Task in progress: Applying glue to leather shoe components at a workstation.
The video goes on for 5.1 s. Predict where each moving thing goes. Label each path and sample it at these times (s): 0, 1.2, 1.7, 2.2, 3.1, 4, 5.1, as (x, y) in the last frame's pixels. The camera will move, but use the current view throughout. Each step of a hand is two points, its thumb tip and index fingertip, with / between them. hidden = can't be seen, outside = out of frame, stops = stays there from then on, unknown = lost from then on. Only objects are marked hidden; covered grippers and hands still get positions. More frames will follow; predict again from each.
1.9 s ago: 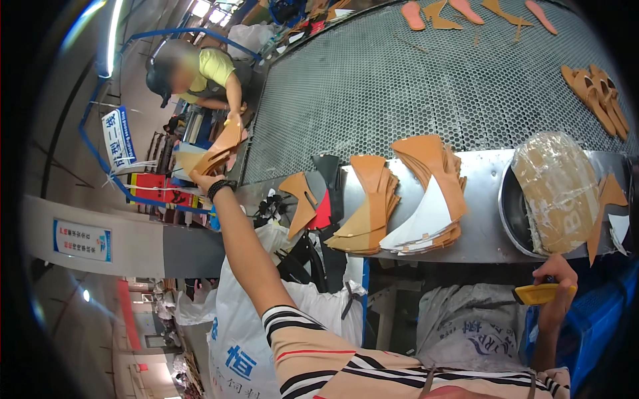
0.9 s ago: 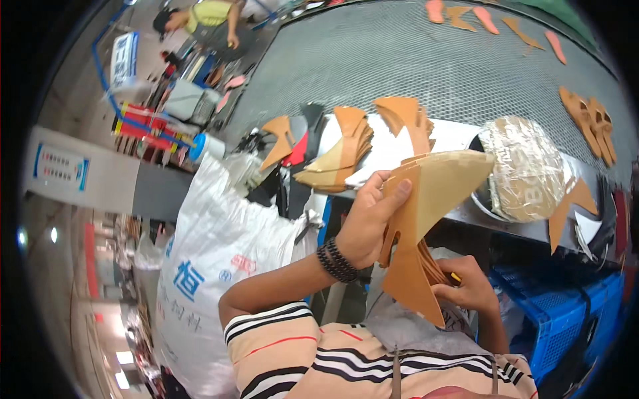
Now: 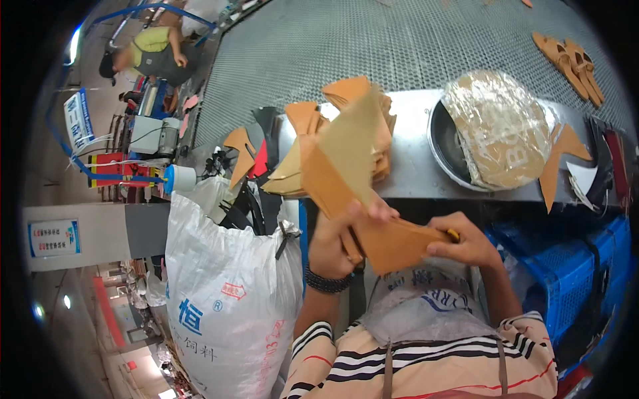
yellow glue brush: (452, 234) (492, 227) (496, 253) (512, 236) (517, 244) (448, 239) (449, 253)
stack of tan and beige leather pieces: (359, 204) (378, 235) (356, 207) (370, 193) (374, 191) (425, 191) (442, 219)
left hand: (353, 201)/(366, 166) (365, 201)/(376, 214) (360, 228)/(374, 211) (388, 249)/(392, 232) (387, 243)/(394, 231) (402, 246)/(394, 192) (275, 144)/(268, 140)
right hand: (426, 254)/(432, 245) (460, 273)/(437, 228) (474, 306)/(444, 253) (455, 215)/(459, 195) (457, 230)/(461, 223) (414, 264)/(411, 232) (416, 275)/(415, 245)

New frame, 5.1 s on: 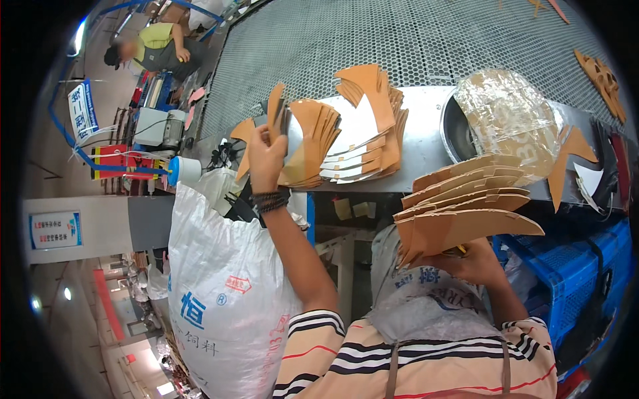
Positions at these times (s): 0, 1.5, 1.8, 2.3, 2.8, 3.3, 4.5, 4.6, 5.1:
yellow glue brush: (460, 249) (461, 244) (461, 238) (455, 244) (460, 244) (459, 242) (445, 220) (443, 220) (464, 221)
stack of tan and beige leather pieces: (454, 214) (455, 204) (455, 200) (447, 207) (451, 206) (451, 206) (429, 174) (431, 173) (177, 99)
stack of tan and beige leather pieces: (310, 145) (308, 133) (314, 130) (289, 132) (222, 157) (214, 151) (315, 129) stops
left hand: (284, 134)/(276, 130) (323, 134)/(299, 132) (334, 150)/(310, 136) (311, 136)/(285, 129) (184, 173)/(201, 106) (184, 169)/(201, 105) (362, 198)/(379, 159) (385, 206)/(389, 166) (267, 129)/(273, 121)
right hand: (426, 271)/(427, 241) (427, 265)/(427, 236) (426, 259)/(426, 232) (421, 270)/(419, 238) (426, 266)/(427, 238) (426, 262)/(428, 240) (411, 238)/(409, 215) (408, 236)/(405, 215) (436, 215)/(423, 221)

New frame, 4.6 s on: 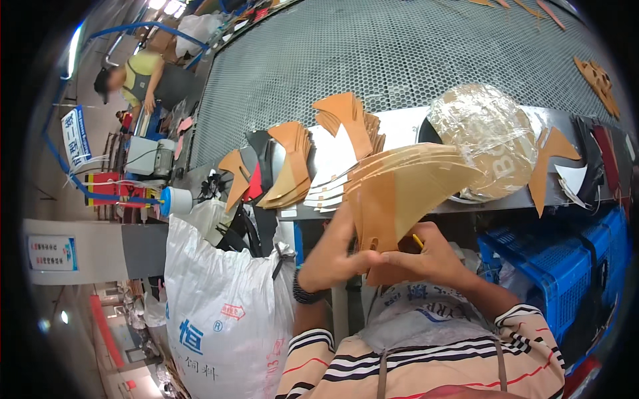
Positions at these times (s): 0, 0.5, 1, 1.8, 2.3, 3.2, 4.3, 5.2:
yellow glue brush: (418, 241) (439, 240) (437, 249) (427, 273) (456, 213) (438, 245) (458, 178) (449, 177)
stack of tan and beige leather pieces: (397, 201) (242, 180) (277, 166) (292, 156) stops
single tan leather shoe upper: hidden hidden hidden (270, 135) (273, 202) (319, 250) (366, 191) (377, 176)
left hand: (357, 236)/(362, 195) (248, 168)/(254, 158) (279, 155)/(268, 149) (263, 156)/(262, 149) (248, 186)/(270, 173) (360, 288)/(372, 252) (373, 182)/(377, 171) (381, 166)/(405, 182)
right hand: (384, 260)/(382, 240) (411, 237)/(400, 244) (419, 242)/(403, 260) (452, 245)/(407, 254) (467, 210)/(457, 206) (406, 262)/(410, 249) (449, 176)/(454, 169) (448, 174)/(452, 167)

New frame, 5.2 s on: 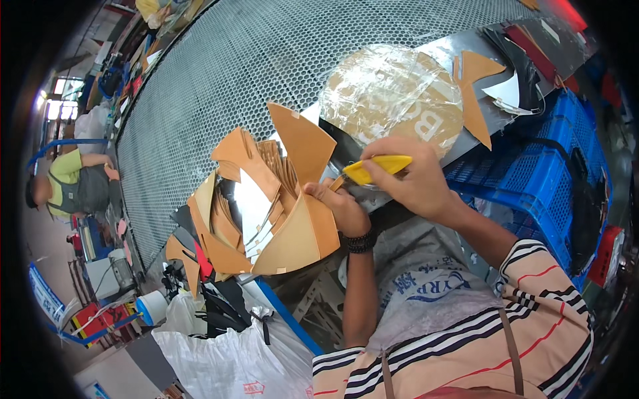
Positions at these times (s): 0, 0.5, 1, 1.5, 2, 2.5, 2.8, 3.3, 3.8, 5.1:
yellow glue brush: (375, 168) (406, 153) (413, 191) (414, 209) (384, 161) (386, 153) (373, 167) (388, 192) (386, 150) (396, 214)
single tan leather shoe upper: (303, 199) (293, 208) (331, 250) (301, 249) (296, 240) stops
left hand: (301, 187)/(335, 188) (291, 194)/(318, 196) (334, 247)/(324, 223) (322, 230)/(317, 203) (320, 214)/(330, 204) (324, 215)/(334, 202) (326, 218)/(338, 209) (319, 216)/(328, 205) (314, 214)/(332, 209) (309, 213)/(322, 195)
right hand: (372, 165)/(373, 155) (395, 143)/(390, 144) (387, 162)/(374, 189) (378, 205)/(390, 212) (366, 168)/(372, 159) (371, 163)/(372, 157) (360, 188)/(357, 173) (378, 216)/(374, 202) (380, 156)/(373, 148) (390, 226)/(388, 216)

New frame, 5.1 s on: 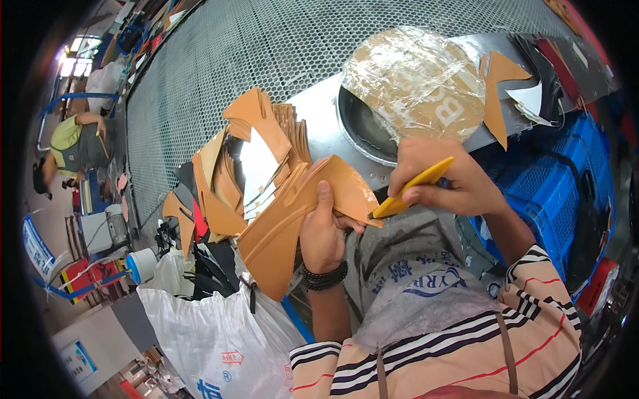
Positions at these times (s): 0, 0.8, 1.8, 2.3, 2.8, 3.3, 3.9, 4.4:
yellow glue brush: (409, 190) (402, 157) (400, 196) (419, 184) (444, 169) (413, 144) (408, 142) (401, 146)
single tan leather shoe upper: (298, 207) (310, 212) (304, 223) (368, 259) (358, 277) (306, 225) (339, 277) (287, 227)
left hand: (317, 180)/(332, 164) (343, 187)/(353, 174) (304, 193)/(336, 190) (375, 245)/(393, 253) (372, 286)/(370, 262) (320, 223)/(305, 205) (374, 299)/(376, 282) (309, 214)/(302, 196)
right hand: (402, 200)/(400, 191) (395, 173)/(389, 160) (371, 205)/(358, 193) (392, 188)/(395, 189) (435, 147)/(422, 154) (396, 147)/(395, 136) (394, 144)/(396, 133) (391, 152)/(395, 140)

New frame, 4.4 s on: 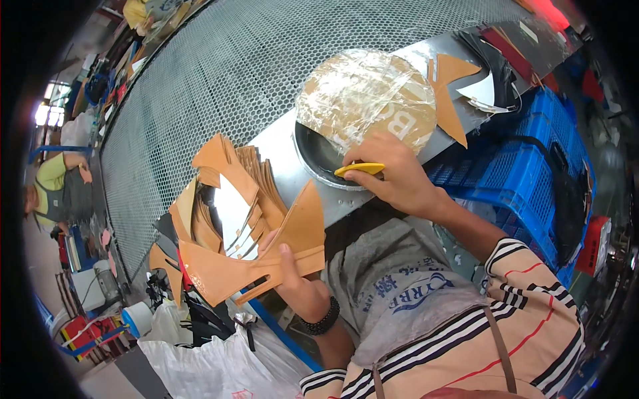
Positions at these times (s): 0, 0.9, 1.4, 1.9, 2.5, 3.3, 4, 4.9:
yellow glue brush: (359, 170) (363, 184) (359, 200) (361, 219) (366, 222) (374, 233) (380, 232) (399, 232)
left hand: (286, 248)/(277, 233) (283, 254)/(277, 234) (282, 249)/(275, 230) (284, 243)/(278, 227) (285, 243)/(277, 227) (288, 243)/(279, 227) (294, 249)/(284, 231) (302, 243)/(290, 233)
right hand: (352, 177)/(353, 165) (351, 189)/(348, 180) (347, 209)/(345, 197) (348, 228)/(346, 215) (356, 226)/(353, 222) (367, 235)/(367, 229) (370, 232)/(368, 226) (387, 237)/(388, 232)

